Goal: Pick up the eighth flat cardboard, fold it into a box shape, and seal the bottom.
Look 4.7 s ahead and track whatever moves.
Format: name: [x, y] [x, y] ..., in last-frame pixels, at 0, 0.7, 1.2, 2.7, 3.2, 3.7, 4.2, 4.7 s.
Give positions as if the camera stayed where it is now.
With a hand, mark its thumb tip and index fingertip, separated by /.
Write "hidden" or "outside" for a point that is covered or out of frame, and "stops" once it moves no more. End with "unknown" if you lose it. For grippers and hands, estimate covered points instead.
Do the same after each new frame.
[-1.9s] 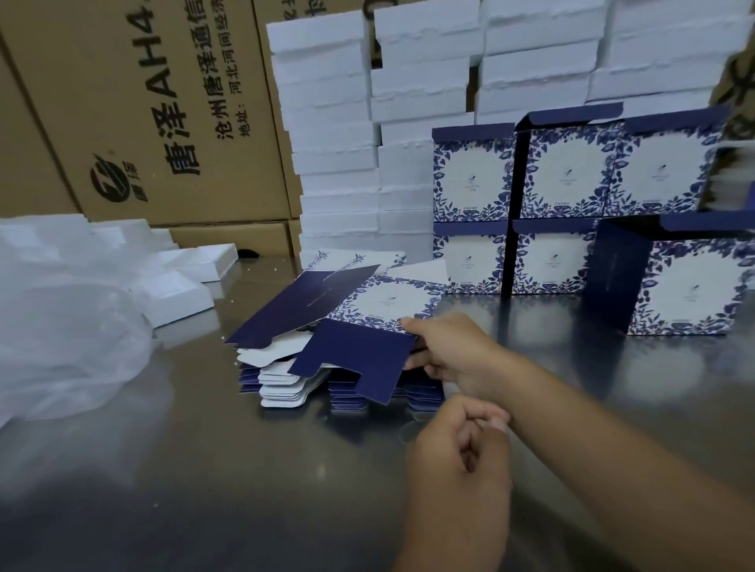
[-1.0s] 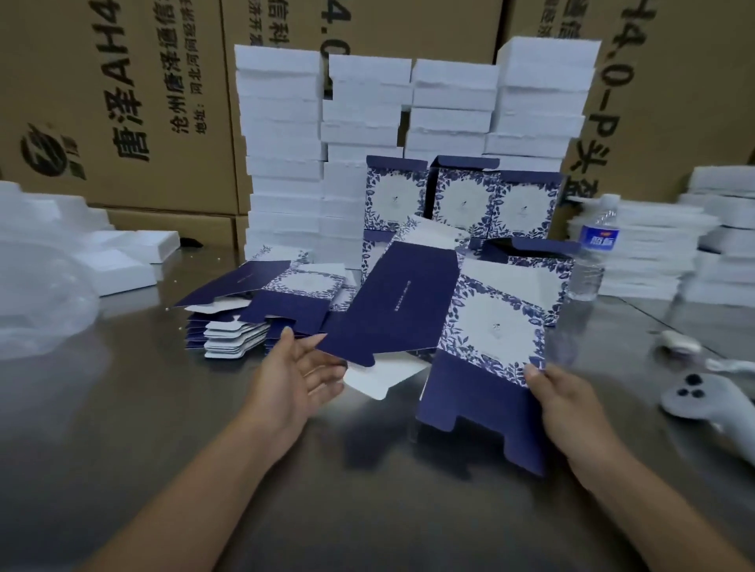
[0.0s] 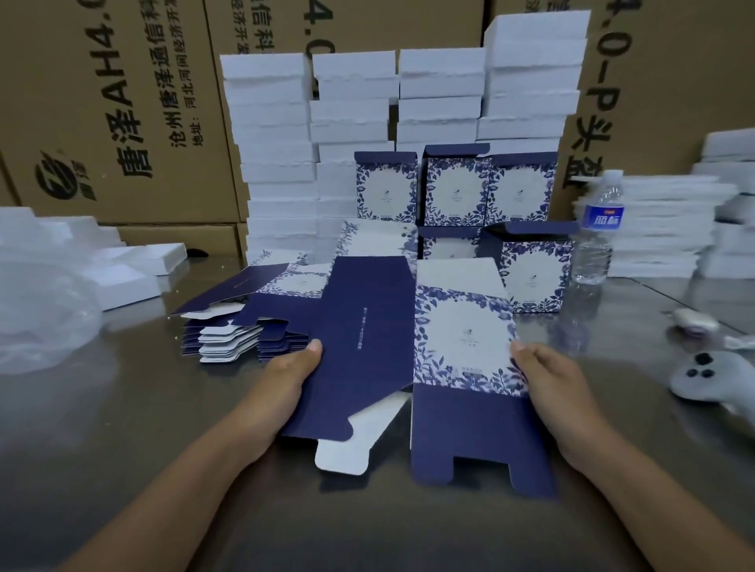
navy and white floral cardboard box: [413, 348] [422, 377] [418, 397] [395, 362] [446, 354] [416, 394] [425, 399] [421, 386]
left hand: [320, 339]/[348, 363] [328, 337]/[355, 354] [323, 333]/[351, 353] [304, 298]/[353, 309] [364, 347]/[342, 327] [358, 358]/[348, 344] [314, 314]/[331, 354] [307, 317]/[311, 355]
right hand: [507, 342]/[501, 373] [516, 338]/[503, 360] [515, 339]/[506, 366] [489, 357]/[472, 354] unknown

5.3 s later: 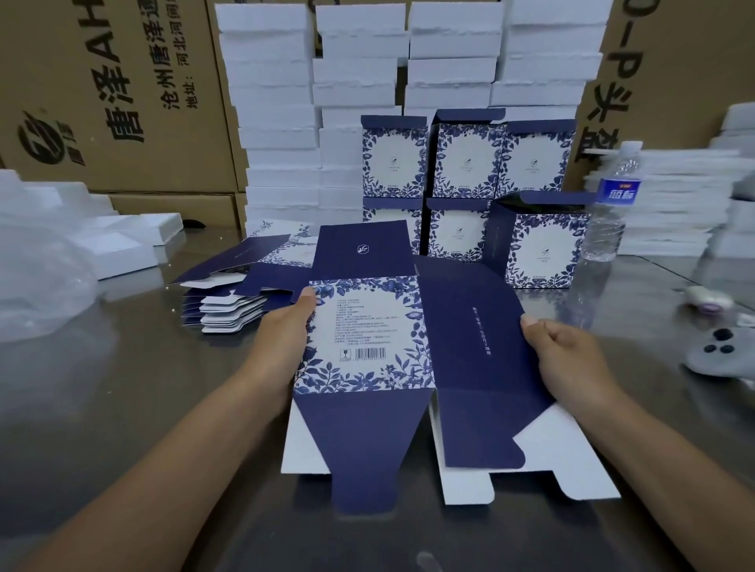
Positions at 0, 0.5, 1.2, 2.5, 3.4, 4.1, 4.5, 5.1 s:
navy and white floral cardboard box: [425, 342] [422, 331] [422, 312] [420, 295] [433, 307] [414, 304] [411, 304] [421, 293]
left hand: [311, 283]/[323, 320] [312, 289]/[315, 311] [314, 290]/[337, 316] [320, 297]/[330, 317] [356, 293]/[381, 280] [378, 366]/[377, 326] [378, 322]/[372, 304] [356, 314]/[364, 316]
right hand: [517, 313]/[513, 355] [518, 303]/[513, 343] [521, 310]/[511, 347] [515, 317]/[516, 359] [447, 363]/[470, 290] [465, 324]/[453, 330] [487, 312]/[466, 324] [449, 340]/[468, 361]

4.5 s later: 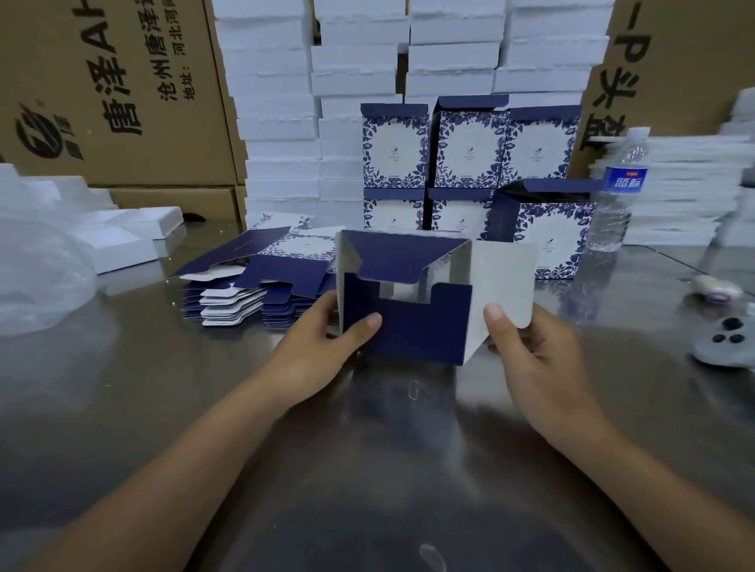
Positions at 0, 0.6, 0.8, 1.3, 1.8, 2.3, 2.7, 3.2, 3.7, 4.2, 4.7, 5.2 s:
navy and white floral cardboard box: [413, 295] [423, 284] [427, 273] [432, 241] [465, 240] [458, 247] [456, 250] [443, 259] [430, 262] [427, 298] [420, 311] [440, 313]
left hand: [379, 313]/[373, 296] [357, 305]/[365, 307] [366, 302]/[370, 309] [394, 301]/[399, 339] [426, 311]/[419, 360] [435, 324]/[433, 366] [450, 331]/[446, 366] [410, 312]/[413, 349] [373, 290]/[379, 349] [405, 298]/[377, 218] [393, 270]/[387, 269] [412, 287]/[410, 280]
right hand: [490, 302]/[469, 314] [451, 331]/[470, 352] [467, 312]/[466, 364] [476, 306]/[483, 340] [462, 313]/[486, 355] [445, 322]/[471, 373] [446, 315]/[452, 377] [460, 313]/[480, 354] [466, 310]/[488, 365] [451, 327]/[491, 253] [481, 295]/[502, 275] [505, 294]/[513, 314]

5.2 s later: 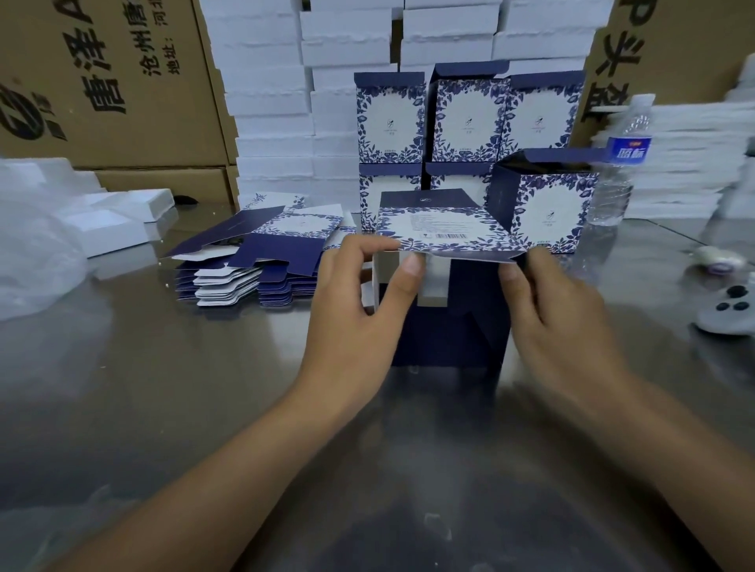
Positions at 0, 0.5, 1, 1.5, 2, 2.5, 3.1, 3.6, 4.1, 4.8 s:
navy and white floral cardboard box: [441, 283] [436, 284] [428, 278] [422, 277] [413, 276] [463, 291] [455, 309] [452, 297] stops
left hand: [412, 255]/[410, 249] [402, 244]/[397, 248] [391, 240]/[384, 244] [385, 244]/[381, 243] [368, 232]/[369, 238] [387, 230]/[417, 219] [399, 261]/[369, 293] [388, 260]/[365, 293] [395, 278]/[360, 315] [402, 304]/[362, 334]
right hand: [509, 262]/[516, 284] [484, 279]/[513, 310] [465, 304]/[499, 337] [460, 325]/[489, 355] [448, 333]/[476, 338] [520, 238]/[509, 233] [527, 238]/[507, 251] [502, 250]/[477, 239] [514, 247]/[487, 244] [512, 247]/[482, 246]

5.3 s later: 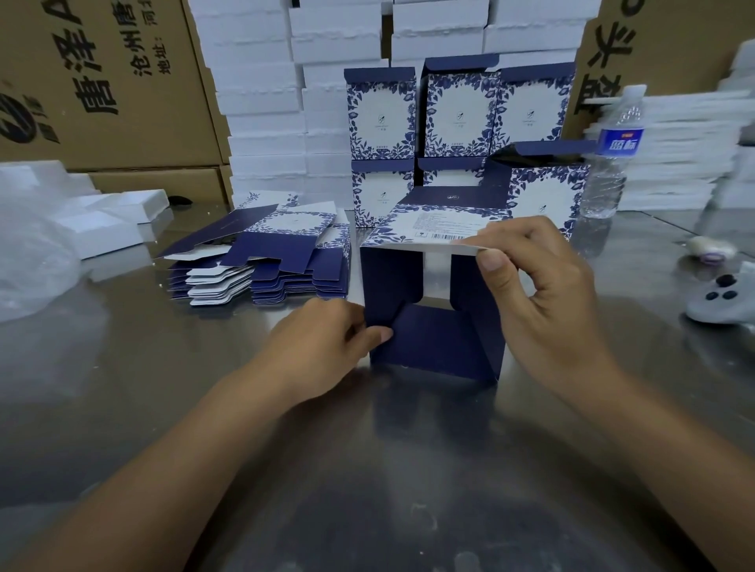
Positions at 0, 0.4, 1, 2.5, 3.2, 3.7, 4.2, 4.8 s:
navy and white floral cardboard box: [436, 289] [437, 288] [452, 285] [425, 304] [427, 297] [427, 296] [426, 291] [425, 288]
left hand: [388, 323]/[353, 347] [385, 338]/[359, 352] [419, 342]/[379, 329] [406, 264]/[400, 272] [384, 251]/[378, 261] [381, 248]/[375, 243] [367, 245]/[364, 251] [409, 298]/[382, 216]
right hand: [485, 243]/[463, 237] [485, 242]/[464, 235] [471, 254]/[472, 241] [449, 262]/[445, 257] [483, 246]/[479, 235] [498, 239]/[482, 231] [497, 239]/[481, 250] [446, 283]/[473, 239]

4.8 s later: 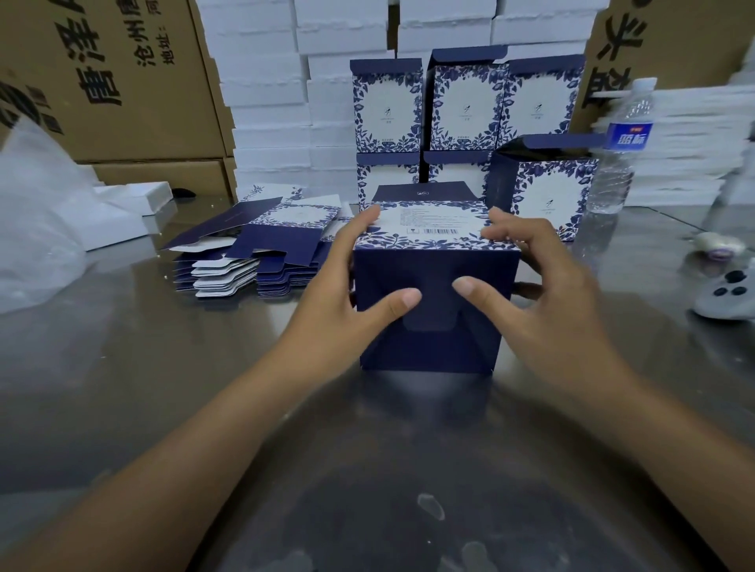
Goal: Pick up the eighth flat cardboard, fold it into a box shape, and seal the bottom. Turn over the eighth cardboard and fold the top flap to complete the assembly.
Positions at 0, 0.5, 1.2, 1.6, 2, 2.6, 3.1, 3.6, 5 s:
navy and white floral cardboard box: [433, 281] [442, 275] [416, 285] [411, 254] [449, 229] [465, 205] [444, 212] [441, 202] [388, 198]
left hand: [417, 290]/[389, 208] [429, 289]/[376, 184] [333, 218]/[365, 194] [305, 206]/[333, 175] [310, 221]/[305, 207] [475, 309]/[396, 163] [453, 300]/[366, 178] [451, 321]/[345, 161] [416, 278]/[293, 145]
right hand: [454, 276]/[482, 232] [465, 261]/[493, 204] [490, 251]/[504, 237] [492, 241]/[504, 231] [520, 218]/[509, 201] [429, 275]/[440, 289] [474, 278]/[427, 243] [423, 288]/[406, 249] [413, 296]/[415, 234]

